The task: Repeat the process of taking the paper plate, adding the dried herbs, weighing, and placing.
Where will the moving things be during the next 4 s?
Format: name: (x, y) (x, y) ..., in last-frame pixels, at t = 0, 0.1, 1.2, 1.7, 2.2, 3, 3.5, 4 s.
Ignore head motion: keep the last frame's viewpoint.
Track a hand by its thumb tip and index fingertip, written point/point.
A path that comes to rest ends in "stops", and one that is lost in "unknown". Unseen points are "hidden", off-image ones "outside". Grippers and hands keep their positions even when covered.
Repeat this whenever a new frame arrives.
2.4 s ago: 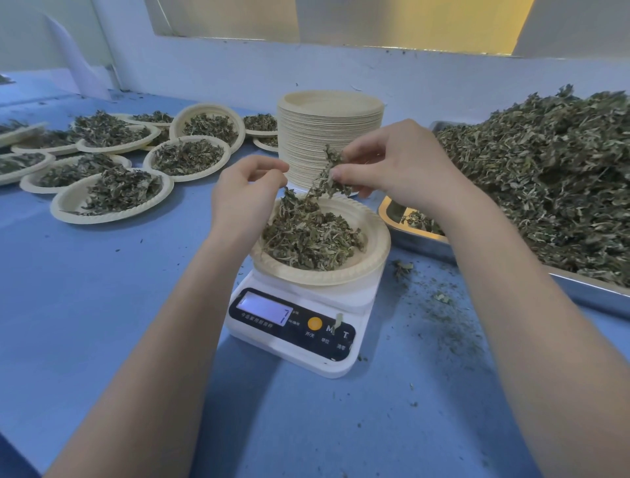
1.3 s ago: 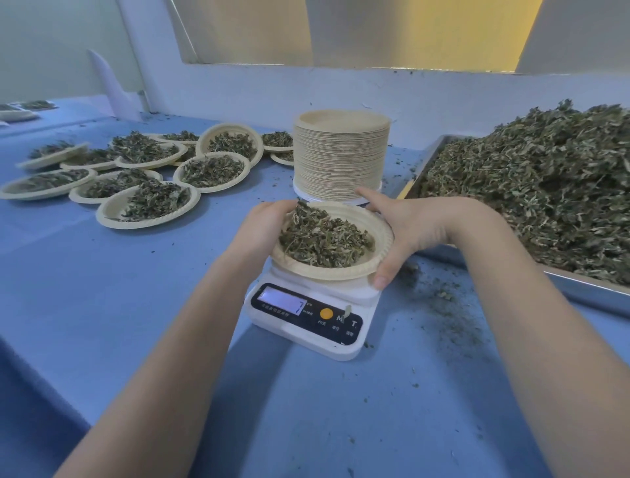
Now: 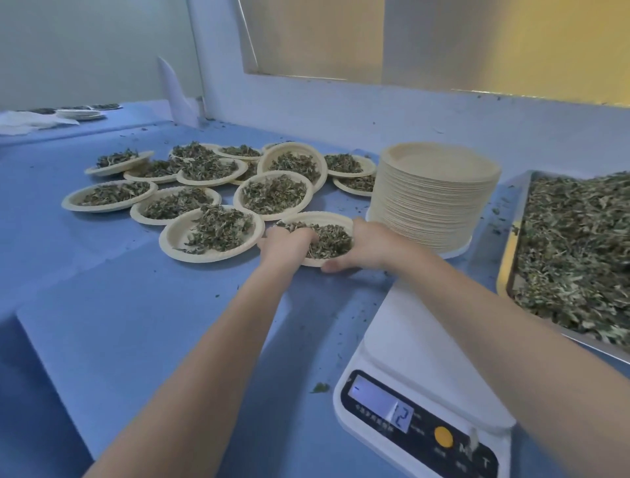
paper plate of dried herbs: (315, 239) (317, 235) (310, 216) stops
paper plate: (439, 162) (439, 162) (451, 160) (435, 159) (450, 129) (444, 329) (450, 339) (450, 339)
left hand: (313, 234)/(288, 234) (316, 232)/(291, 232) (373, 182)/(372, 164) (448, 182)/(373, 156) (438, 143)/(405, 144) (381, 312)/(354, 288) (379, 281)/(354, 258) (404, 273)/(379, 244)
right hand: (319, 270)/(347, 234) (319, 262)/(349, 231) (390, 177)/(368, 146) (434, 170)/(439, 191) (448, 158)/(449, 183) (470, 396)/(453, 362) (466, 335)/(449, 332) (485, 335)/(465, 327)

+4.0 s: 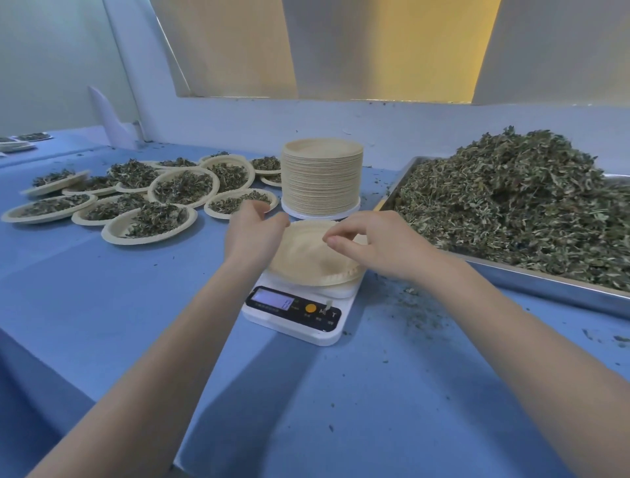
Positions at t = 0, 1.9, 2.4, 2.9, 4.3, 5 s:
handful of dried herbs: hidden (483, 187) (334, 207) (316, 245) stops
left hand: (283, 214)/(270, 202) (454, 181)/(456, 178) (333, 181)/(348, 187) (282, 180)/(306, 178) (419, 232)/(422, 236) (414, 212)/(420, 216)
right hand: (327, 238)/(320, 240) (470, 187)/(466, 170) (338, 192)/(328, 182) (323, 203)/(321, 198) (447, 254)/(440, 241) (420, 228)/(420, 224)

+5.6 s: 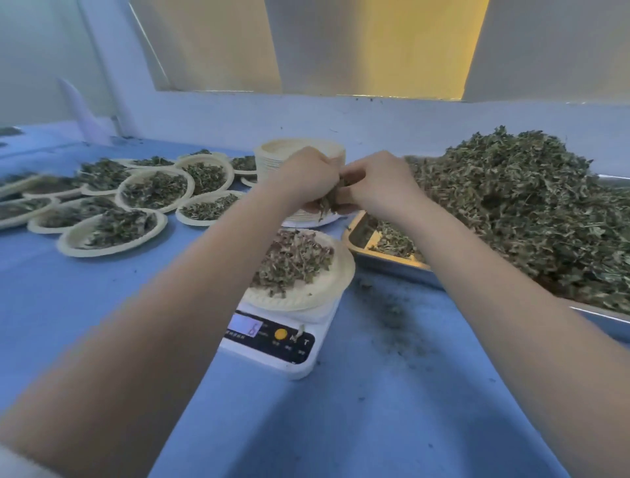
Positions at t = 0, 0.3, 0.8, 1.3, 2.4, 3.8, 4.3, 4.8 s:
small bunch of dried herbs: (330, 199) (284, 251) hidden hidden hidden hidden hidden hidden
left hand: (325, 182)/(339, 188) (267, 214)/(282, 215) (247, 210)/(264, 207) (248, 219)/(264, 215) (263, 204)/(280, 194) (262, 194)/(280, 189) (270, 202)/(288, 194) (257, 213)/(275, 204)
right hand: (337, 198)/(325, 188) (300, 254)/(292, 226) (283, 215)/(281, 213) (290, 231)/(291, 223) (360, 171)/(357, 168) (335, 175)/(329, 171) (296, 235)/(296, 230) (277, 261)/(282, 254)

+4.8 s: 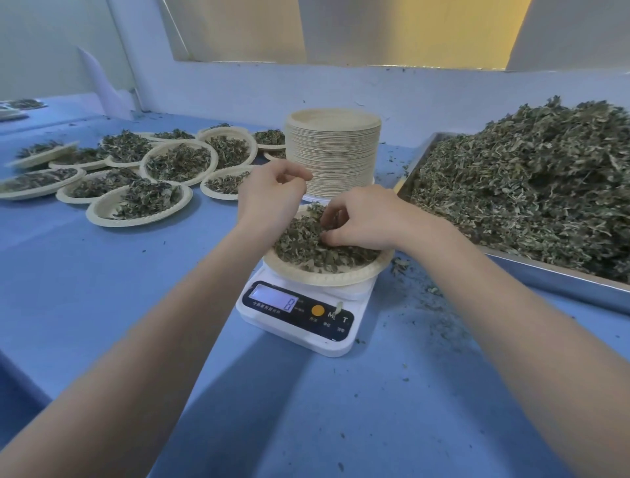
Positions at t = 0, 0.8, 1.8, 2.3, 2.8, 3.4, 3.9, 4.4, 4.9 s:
paper plate: (327, 246) (327, 246) (327, 246) (327, 246) (327, 246) (327, 246) (327, 246) (327, 246) (303, 222)
handful of dried herbs: (317, 244) (317, 244) (317, 244) (317, 244) (317, 244) (317, 244) (317, 244) (317, 244) (299, 216)
pinch of dried herbs: (329, 235) (341, 184) (330, 199) hidden hidden hidden hidden hidden hidden
left hand: (294, 184)/(315, 174) (295, 179)/(311, 171) (273, 193)/(286, 189) (276, 194)/(288, 191) (274, 196)/(288, 192) (272, 196)/(286, 190) (272, 197)/(285, 193) (281, 199)/(292, 194) (262, 176)/(267, 186)
right hand: (314, 236)/(317, 228) (341, 165)/(336, 162) (329, 189)/(323, 181) (396, 220)/(409, 218) (401, 224)/(393, 222) (364, 180)/(369, 166) (395, 223)/(398, 217) (373, 216)/(366, 192) (355, 265)/(331, 173)

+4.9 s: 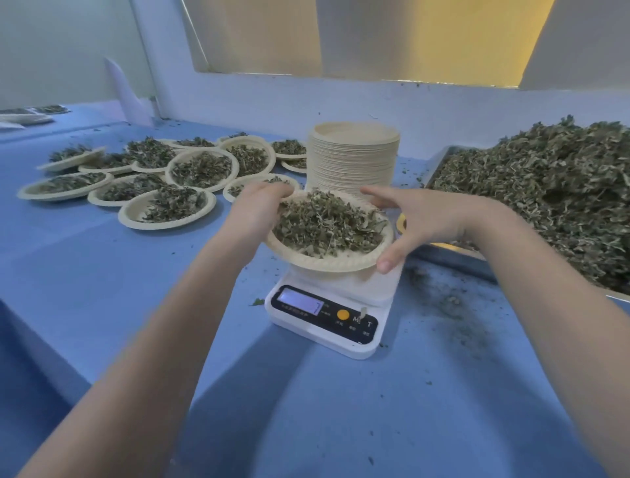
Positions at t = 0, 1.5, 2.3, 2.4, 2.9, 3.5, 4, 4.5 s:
paper plate: (329, 230) (240, 211) (232, 202) stops
paper plate: (354, 133) (354, 133) (354, 133) (354, 133) (346, 129) (353, 110) (350, 140) (340, 246)
handful of dried herbs: (328, 225) (240, 207) (238, 199) stops
left hand: (290, 185)/(293, 195) (210, 200)/(203, 202) (230, 186)/(228, 186) (254, 171)/(257, 172) (342, 136)/(341, 142) (346, 109)/(350, 109) (340, 156)/(348, 156) (331, 256)/(341, 246)
right hand: (380, 272)/(353, 184) (276, 221)/(269, 192) (275, 201)/(256, 172) (279, 182)/(263, 161) (346, 137)/(356, 153) (368, 116)/(368, 125) (370, 161)/(353, 173) (349, 269)/(337, 251)

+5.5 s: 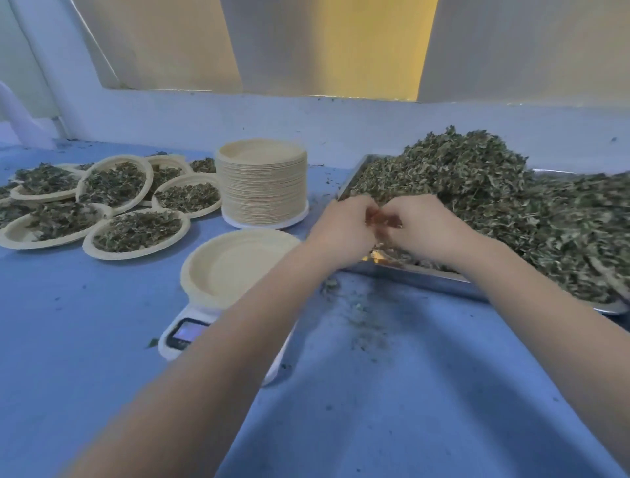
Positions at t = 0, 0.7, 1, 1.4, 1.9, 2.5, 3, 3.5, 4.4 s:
handful of dried herbs: hidden hidden hidden (431, 239) (421, 246) (286, 218) (271, 266) stops
left hand: (369, 222)/(380, 211) (364, 238)/(373, 223) (326, 236)/(336, 222) (417, 243)/(416, 222) (423, 231)/(422, 232) (258, 208)/(273, 211) (197, 232)/(243, 228) (220, 227)/(246, 218) (309, 204)/(325, 196)
right hand: (369, 226)/(371, 229) (367, 257)/(364, 254) (320, 253)/(317, 249) (417, 258)/(426, 226) (417, 257)/(420, 231) (272, 236)/(275, 213) (219, 222)/(241, 208) (233, 216)/(237, 225) (315, 230)/(310, 203)

